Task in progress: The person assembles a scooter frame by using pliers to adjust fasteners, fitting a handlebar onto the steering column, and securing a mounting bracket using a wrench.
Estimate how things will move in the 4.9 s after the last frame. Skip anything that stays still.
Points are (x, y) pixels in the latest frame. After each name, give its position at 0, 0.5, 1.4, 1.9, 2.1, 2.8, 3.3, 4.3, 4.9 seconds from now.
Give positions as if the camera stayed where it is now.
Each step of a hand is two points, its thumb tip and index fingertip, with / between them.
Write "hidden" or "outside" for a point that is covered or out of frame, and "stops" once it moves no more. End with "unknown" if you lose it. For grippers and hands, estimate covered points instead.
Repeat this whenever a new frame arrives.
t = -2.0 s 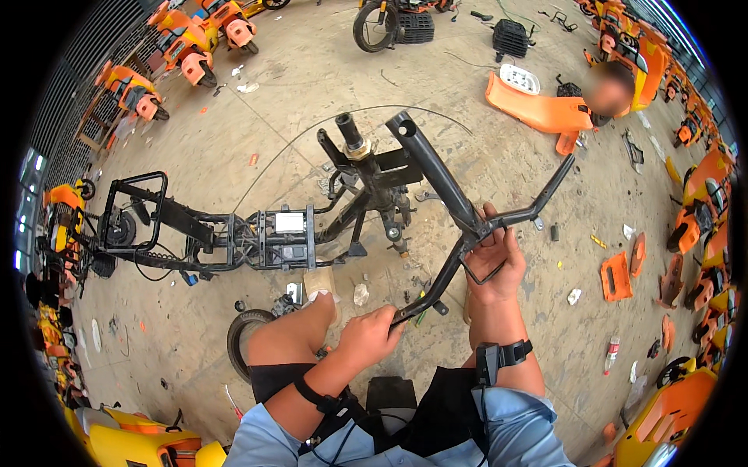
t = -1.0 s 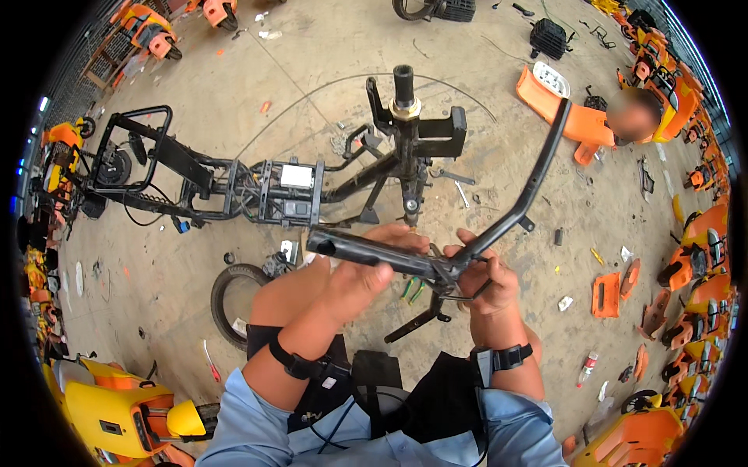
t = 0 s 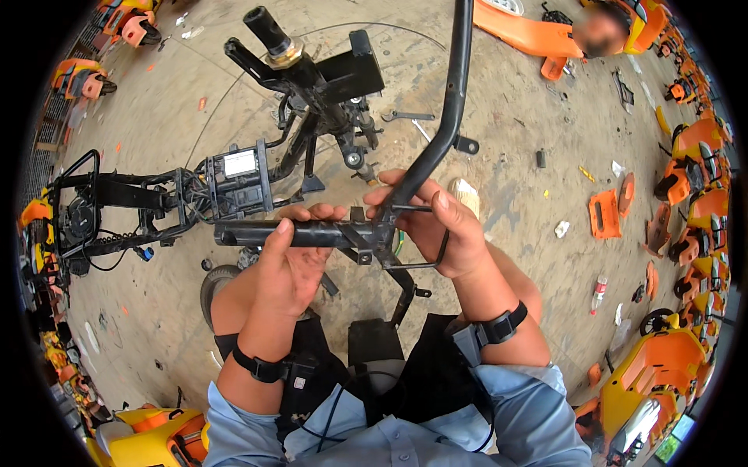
black handlebar with stem: (374, 236) (371, 228) (366, 223) (369, 220) (384, 207) (318, 220) (312, 201) (330, 221) (330, 211)
left hand: (282, 220)/(305, 215) (270, 206)/(302, 207) (282, 223)/(298, 203) (288, 233)/(309, 205) (307, 280)/(303, 252) (338, 243)/(324, 238) (339, 235)/(331, 244) (356, 263)/(346, 267) (357, 255)/(345, 252)
right hand: (447, 191)/(383, 175) (431, 189)/(383, 170) (405, 176)/(378, 172) (407, 175)/(380, 162) (407, 189)/(388, 155) (389, 171)/(405, 138) (348, 199)/(334, 201) (344, 230)/(347, 227) (340, 209)/(344, 213)

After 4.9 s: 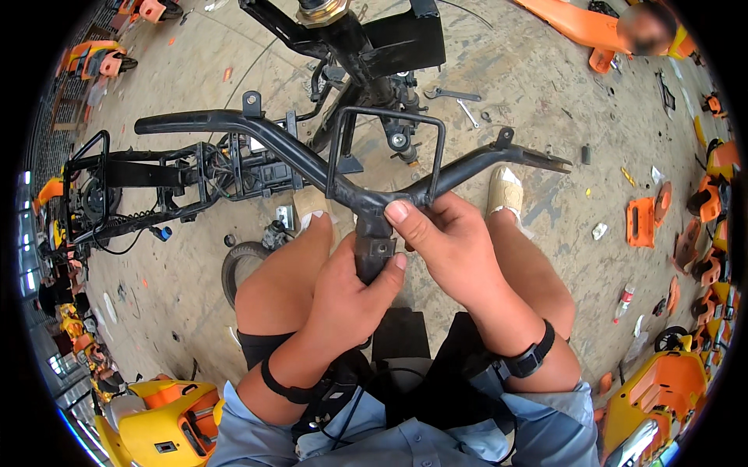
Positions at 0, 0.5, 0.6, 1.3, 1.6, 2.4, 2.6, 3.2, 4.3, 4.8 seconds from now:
black handlebar with stem: (374, 207) (374, 195) (375, 197) (368, 195) (368, 188) (391, 195) (342, 185) (172, 164) (228, 153) (228, 153)
left hand: (402, 260)/(387, 254) (398, 252)/(394, 256) (396, 250)/(395, 255) (387, 237)/(391, 242) (395, 232)/(396, 236) (420, 244)/(410, 238) (383, 232)/(377, 221) (197, 139)/(209, 141) (234, 106)/(240, 106) (308, 103)/(286, 77)
right hand: (389, 209)/(390, 210) (392, 200)/(396, 213) (392, 197)/(392, 217) (391, 191)/(381, 215) (403, 183)/(390, 198) (420, 173)/(391, 171) (430, 184)/(388, 169) (383, 167)/(371, 167) (378, 174)/(382, 165) (412, 172)/(421, 164)

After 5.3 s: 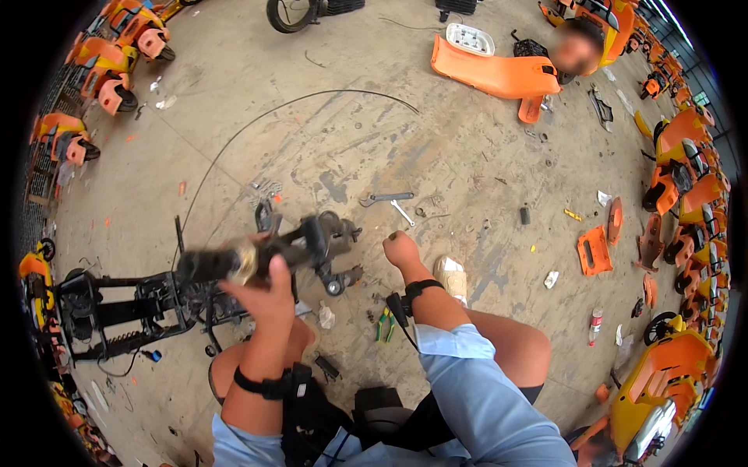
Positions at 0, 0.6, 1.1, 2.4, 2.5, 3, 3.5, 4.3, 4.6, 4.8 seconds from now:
black scooter frame: (222, 298) (235, 260) (238, 253) (215, 297) (214, 297) (216, 293) (221, 288) (217, 290) stops
adjustable wrench: (387, 197) (382, 199) (375, 211) (291, 341) (288, 339) (287, 334) (293, 315) (293, 319) (295, 318) (298, 314)
left hand: (277, 258)/(232, 241) (218, 290)/(252, 271) (268, 280)/(255, 256) (311, 250)/(259, 231) (311, 252)/(261, 232) (312, 255)/(267, 230) (314, 256)/(276, 233) (308, 258)/(271, 237) stops
right hand: (386, 241)/(393, 239) (384, 212)/(384, 199) (385, 224)/(388, 221) (291, 310)/(303, 335) (288, 311)/(300, 335) (297, 313)/(302, 334) (300, 304)/(308, 321) (301, 300)/(309, 319) stops

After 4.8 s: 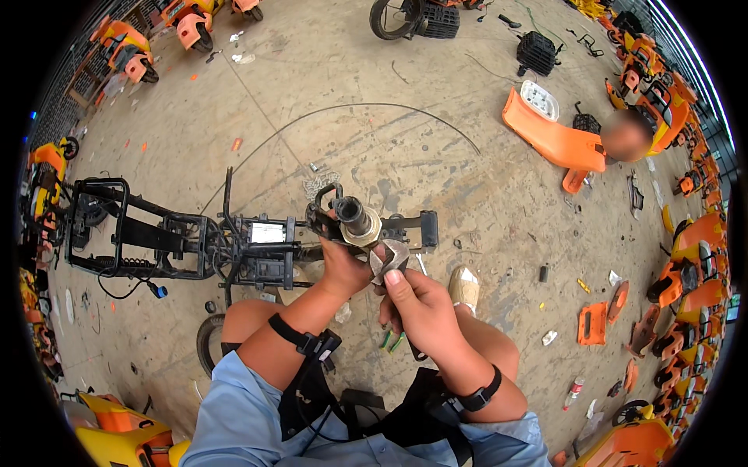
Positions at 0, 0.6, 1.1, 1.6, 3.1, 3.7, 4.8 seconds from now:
black scooter frame: (265, 249) (268, 249) (266, 248) (266, 249) (285, 259) (275, 256) (278, 255)
adjustable wrench: (396, 287) (394, 288) (391, 292) (390, 297) (349, 278) (321, 284) (387, 284)
left hand: (387, 246)/(356, 216) (388, 246)/(360, 216) (386, 247)/(354, 215) (369, 237)/(359, 220) (363, 260)/(357, 230) (350, 253)/(346, 226) (376, 248)/(365, 227)
right hand: (390, 276)/(383, 298) (387, 273)/(376, 291) (385, 273)/(372, 292) (383, 273)/(373, 295) (344, 285)/(338, 294) (324, 277)/(309, 291) (381, 271)/(367, 285)

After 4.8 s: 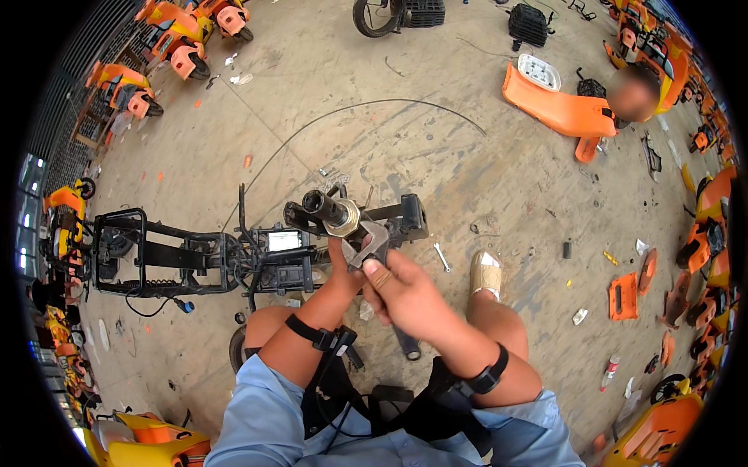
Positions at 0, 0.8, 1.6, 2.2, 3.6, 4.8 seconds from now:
black scooter frame: (280, 258) (266, 260) (249, 277) (253, 282) (264, 287) (276, 285)
adjustable wrench: (378, 274) (392, 282) (437, 352) (423, 223) (396, 267) (431, 306)
left hand: (374, 241)/(362, 221) (384, 240)/(378, 222) (383, 232)/(353, 205) (366, 258)/(346, 232) (349, 297)/(342, 277) (144, 309)/(138, 296)
right hand: (369, 261)/(360, 276) (380, 260)/(368, 271) (435, 364)/(429, 352) (414, 254)/(433, 239) (394, 296)/(395, 286) (421, 314)/(418, 314)

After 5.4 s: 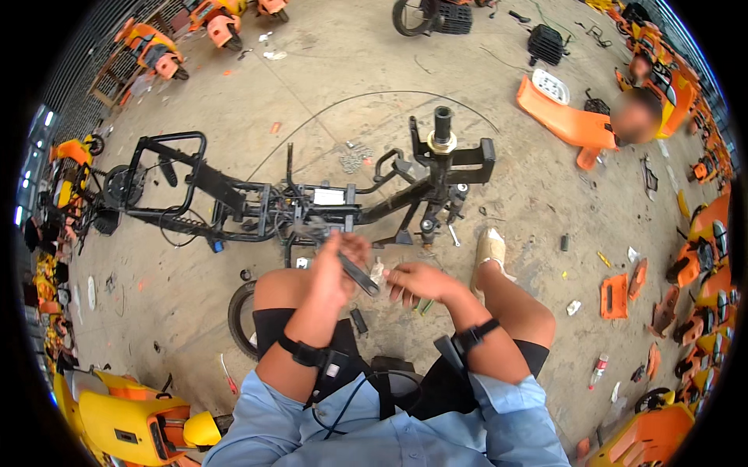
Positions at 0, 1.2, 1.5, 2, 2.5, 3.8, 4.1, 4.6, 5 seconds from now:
black scooter frame: (326, 210) (330, 203) (365, 211) (368, 202) (369, 203) (363, 215) (368, 219) (381, 215) (401, 219)
adjustable wrench: (347, 264) (177, 184) (208, 208) (232, 165) (231, 156) (231, 202) (231, 214) (215, 201) (292, 189)
left hand: (333, 231)/(349, 238) (192, 175)/(191, 201) (221, 198)/(224, 203) (249, 160)/(244, 183) (247, 152)/(238, 173) (246, 194)/(240, 216) (241, 205)/(237, 226) (225, 194)/(228, 200) (282, 157)/(299, 162)
right hand: (388, 272)/(393, 286) (438, 235)/(439, 234) (467, 236)/(467, 232) (476, 238)/(476, 237) (476, 228)/(476, 224) (469, 254)/(473, 253) (485, 255)/(491, 255) (472, 233)/(483, 239) (518, 212)/(520, 213)

